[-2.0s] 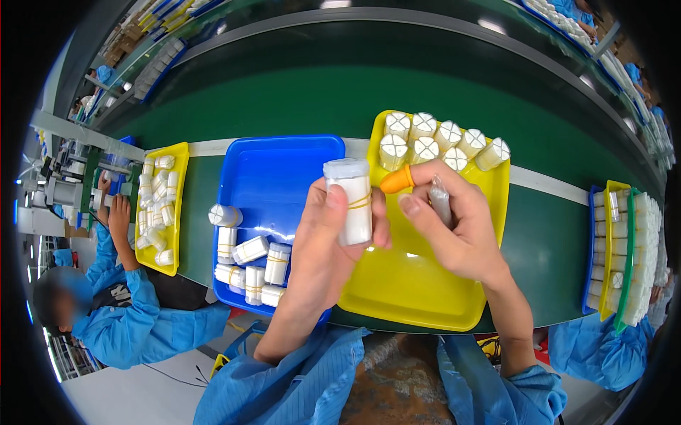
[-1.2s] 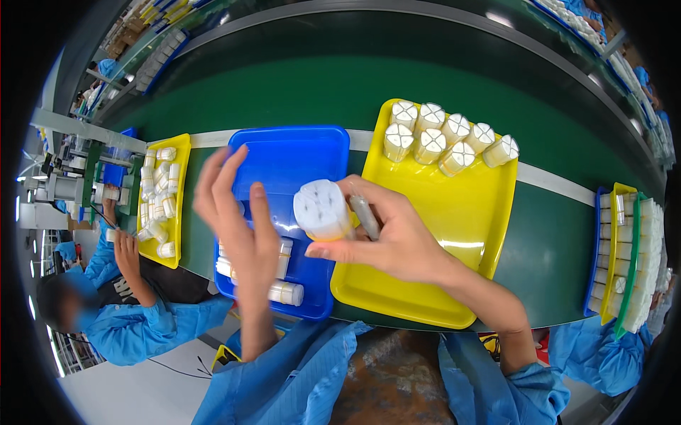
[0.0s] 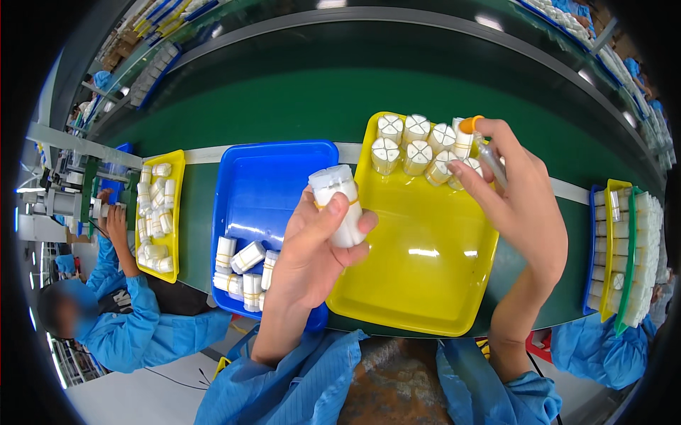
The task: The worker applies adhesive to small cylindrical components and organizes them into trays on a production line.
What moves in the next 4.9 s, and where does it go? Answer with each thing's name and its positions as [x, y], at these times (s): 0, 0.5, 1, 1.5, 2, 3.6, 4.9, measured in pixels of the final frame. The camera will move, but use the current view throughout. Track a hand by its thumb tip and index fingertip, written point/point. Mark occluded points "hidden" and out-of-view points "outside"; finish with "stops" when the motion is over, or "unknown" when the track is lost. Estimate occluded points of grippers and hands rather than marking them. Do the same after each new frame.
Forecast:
banded bundle of white parts: [463, 137] [456, 149] stops
banded bundle of white parts: [338, 205] [352, 205] [322, 236] [340, 239] [499, 189] [489, 177] [489, 177]
banded bundle of white parts: [248, 257] [248, 257] [248, 257] [251, 254] [301, 184] [285, 242] hidden
banded bundle of white parts: [225, 254] [225, 254] [225, 254] hidden hidden hidden [316, 199]
small grey adhesive tube: [493, 165] [439, 202] [372, 223] [381, 233] [516, 191] [333, 236] [380, 195]
left hand: [303, 188]/[347, 177] [314, 186]/[365, 172] [284, 202]/[331, 168] [254, 263]/[252, 233] [299, 204]/[264, 180] [247, 222]/[243, 198] [330, 211]/[309, 176]
right hand: [460, 166]/[474, 137] [407, 209]/[407, 196] [326, 264]/[340, 214] [350, 266]/[332, 203] [494, 200]/[509, 176] [300, 285]/[287, 228] [352, 202]/[349, 175]

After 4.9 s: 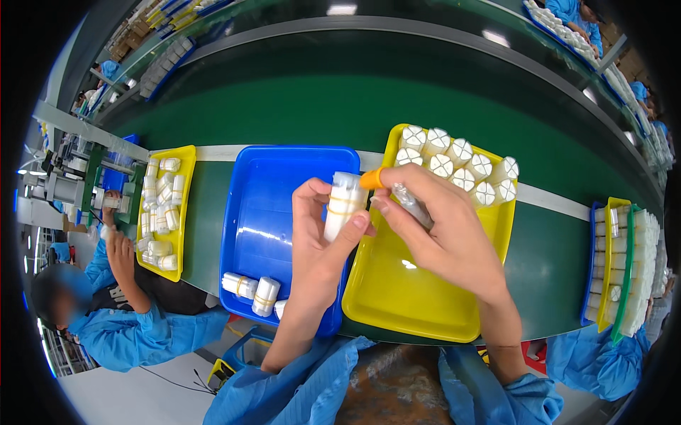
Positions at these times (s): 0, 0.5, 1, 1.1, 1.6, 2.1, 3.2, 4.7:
banded bundle of white parts: [345, 207] [351, 211] [338, 245] [343, 242] [445, 233] [435, 208] stops
banded bundle of white parts: hidden hidden hidden hidden [307, 239] [352, 217] [466, 229] hidden
banded bundle of white parts: [265, 296] [265, 296] [265, 296] [265, 296] [265, 296] [265, 296] [261, 276] [370, 202]
small grey adhesive tube: [412, 206] [458, 211] [383, 246] [387, 235] [486, 234] [489, 202] [510, 257] [479, 242]
left hand: [358, 219]/[336, 183] [337, 203]/[364, 190] [302, 213]/[320, 194] [309, 225]/[291, 205] [301, 235]/[304, 211] [340, 204]/[353, 184] [271, 290]/[256, 256] [318, 186]/[376, 172]
right hand: [385, 212]/[382, 185] [433, 210]/[424, 196] [345, 295]/[347, 232] [352, 284]/[343, 227] [449, 262]/[454, 221] [450, 215]/[465, 185] [442, 266]/[486, 213] [429, 239]/[446, 211]

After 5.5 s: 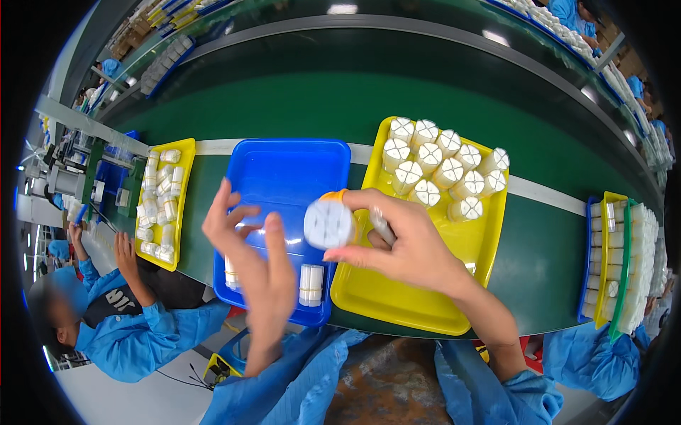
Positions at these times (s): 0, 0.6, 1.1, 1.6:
banded bundle of white parts: [330, 224] [509, 219] [498, 210] [498, 210]
banded bundle of white parts: [232, 273] [210, 244] [317, 198] [333, 215]
small grey adhesive tube: [382, 227] [539, 216] [533, 189] [444, 215]
left hand: [271, 216]/[232, 194] [230, 255]/[212, 242] [320, 196]/[320, 175] [290, 190]/[352, 173]
right hand: [336, 259]/[336, 209] [509, 230]/[525, 207] [497, 200]/[515, 178] [409, 238]/[411, 221]

